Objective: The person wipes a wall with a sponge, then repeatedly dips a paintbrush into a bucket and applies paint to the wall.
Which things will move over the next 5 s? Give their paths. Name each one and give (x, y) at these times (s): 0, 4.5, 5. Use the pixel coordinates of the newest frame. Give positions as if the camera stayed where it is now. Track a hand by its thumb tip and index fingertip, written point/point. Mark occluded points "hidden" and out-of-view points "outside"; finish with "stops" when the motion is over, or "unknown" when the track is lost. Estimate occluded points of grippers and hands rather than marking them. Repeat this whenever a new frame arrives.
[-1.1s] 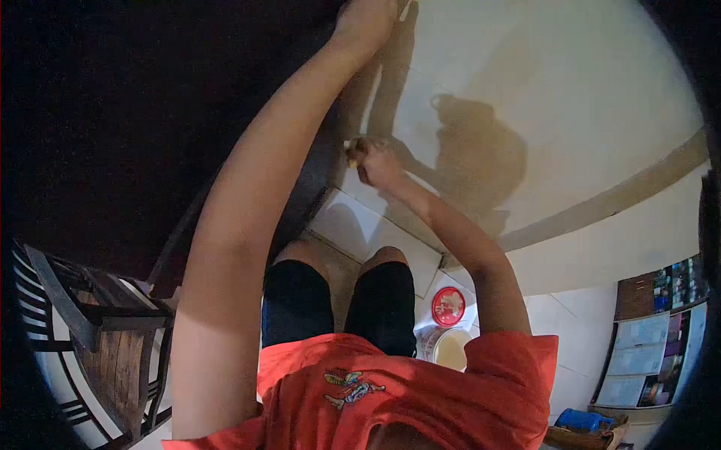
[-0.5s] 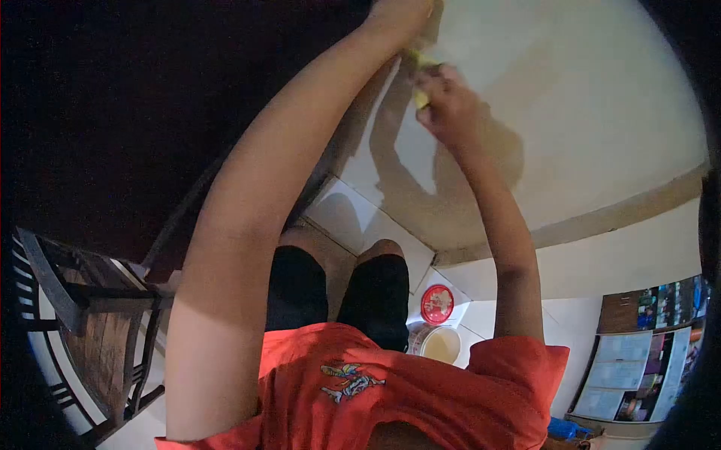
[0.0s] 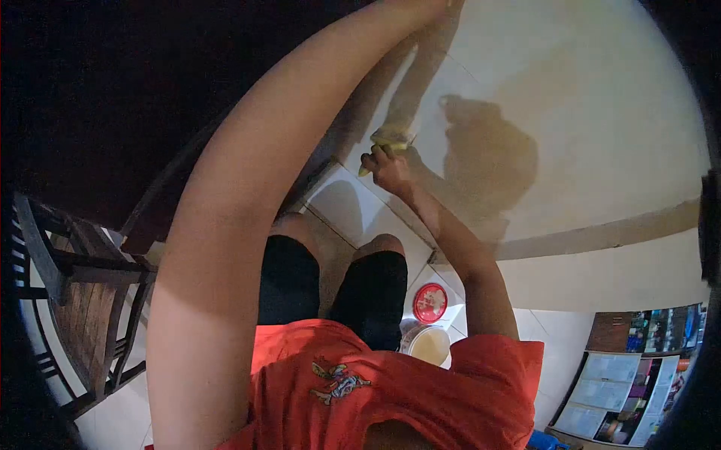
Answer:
yellow-handled paintbrush: (383, 144) (363, 171) (374, 151)
left hand: outside (451, 9)/outside unknown
right hand: (376, 166)/(367, 160) (365, 180)/(359, 175) unknown

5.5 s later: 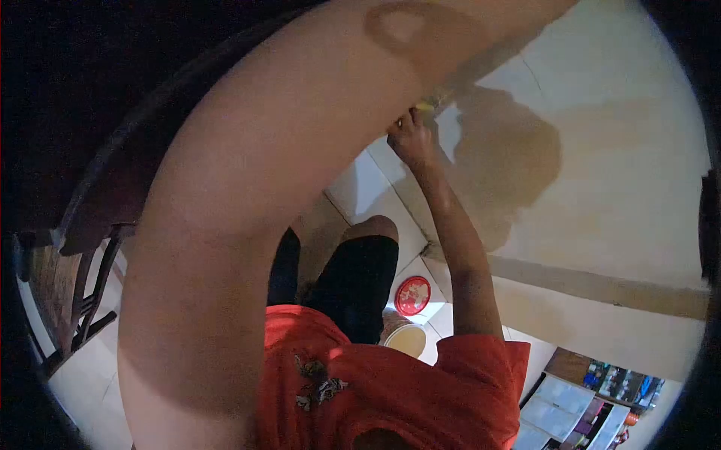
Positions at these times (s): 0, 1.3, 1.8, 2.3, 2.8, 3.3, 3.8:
yellow-handled paintbrush: (421, 108) hidden hidden (394, 128) (402, 133) (404, 136) (406, 139)
black electrical cable: hidden hidden outside (474, 32) stops
left hand: outside outside (540, 19)/outside (421, 334)/(430, 321) (430, 369)/(437, 358) (416, 368)/(420, 359) (193, 304)/(186, 317)
right hand: (390, 125)/(386, 113) (390, 131)/(380, 118) (381, 148)/(379, 132) (401, 151)/(392, 132) (407, 147)/(404, 140) stops

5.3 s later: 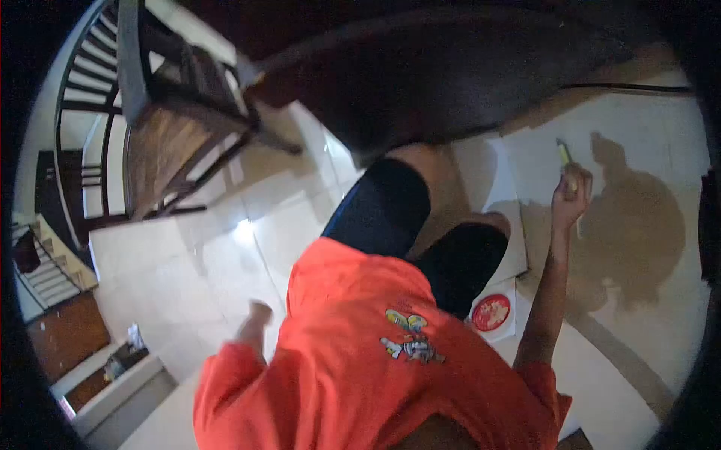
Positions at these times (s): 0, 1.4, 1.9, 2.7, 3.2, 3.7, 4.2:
yellow-handled paintbrush: (566, 161) (575, 165) (564, 176) (552, 138) (580, 139) (618, 143) (553, 140)
left hand: (274, 294)/(272, 283) (402, 207)/(390, 176) (643, 119)/(653, 106) (626, 109)/(629, 104) (625, 107)/(624, 101) (655, 124)/(637, 111) (673, 130)/(645, 105)
right hand: (566, 170)/(570, 168) (573, 181)/(578, 177) (563, 187)/(569, 185) (526, 146)/(525, 132) (529, 152)/(529, 140) (604, 156)/(611, 148) (525, 146)/(525, 140)

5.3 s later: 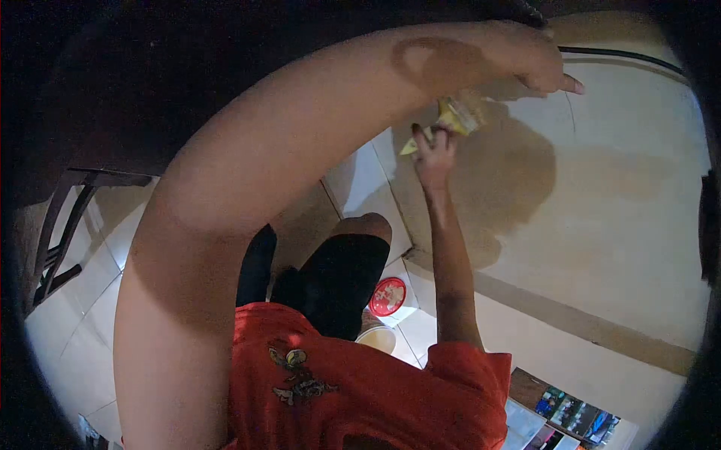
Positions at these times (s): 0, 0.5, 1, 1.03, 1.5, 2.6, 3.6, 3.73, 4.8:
yellow-handled paintbrush: (449, 120) (393, 150) (458, 132) (467, 132) (488, 152) (544, 148) (435, 180) (474, 177) (442, 204)
black electrical cable: (603, 52) (597, 57) (598, 70) (599, 71) hidden (570, 66) (494, 112) stops
left hand: (570, 91)/(563, 77) (539, 86)/(554, 78) (532, 95)/(552, 84) (540, 101)/(557, 85) (571, 108)/(523, 81) (548, 95)/(564, 90) (428, 107)/(468, 134) (402, 107)/(446, 134) (333, 166)/(336, 151)
right hand: (419, 141)/(422, 127) (373, 166)/(372, 158) (454, 143)/(459, 134) (465, 143)/(470, 136) (457, 172)/(465, 165) (533, 157)/(542, 152) (428, 196)/(436, 187) (458, 201)/(469, 196) (432, 220)/(435, 212)

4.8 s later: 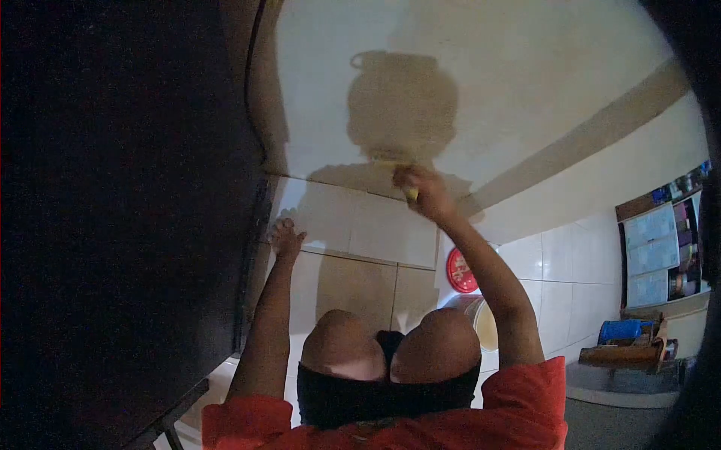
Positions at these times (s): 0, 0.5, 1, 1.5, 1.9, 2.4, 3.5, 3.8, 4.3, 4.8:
yellow-handled paintbrush: (397, 169) (548, 44) (391, 135) (358, 93) hidden outside outside hidden (404, 144) (436, 102)
left hand: (302, 235)/(291, 223) (361, 188)/(358, 179) (314, 207)/(303, 198) (290, 215)/(277, 207) (292, 216)/(277, 208) (293, 222)/(275, 211) (358, 261)/(339, 253) (358, 254)/(344, 244) (344, 257)/(331, 238) (366, 330)/(373, 319)
right hand: (406, 191)/(398, 183) (525, 44)/(531, 28) (388, 177)/(378, 167) (368, 103)/(362, 101) unknown

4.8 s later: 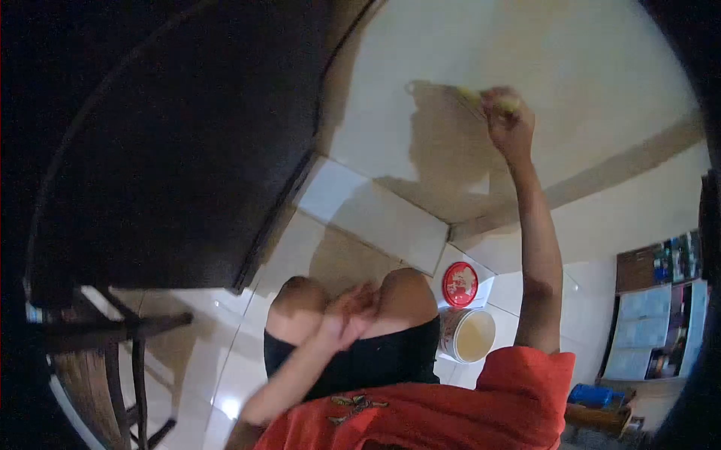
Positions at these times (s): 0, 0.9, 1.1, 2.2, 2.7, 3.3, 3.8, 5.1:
yellow-handled paintbrush: (479, 99) (456, 107) (433, 145) (412, 152) (480, 80) (414, 197) (464, 119) (401, 150)
left hand: (367, 286)/(377, 278) (299, 258)/(325, 263) (391, 200)/(388, 214) (403, 210)/(393, 207) (400, 205)/(390, 206) (383, 191)/(375, 194) (380, 189)/(373, 192) (347, 169)/(345, 173)
right hand: (485, 100)/(490, 96) (440, 143)/(437, 129) (418, 178)/(414, 164) (407, 177)/(401, 176) (466, 105)/(456, 109) (403, 198)/(398, 203) (460, 123)/(450, 129) (388, 151)/(385, 155)

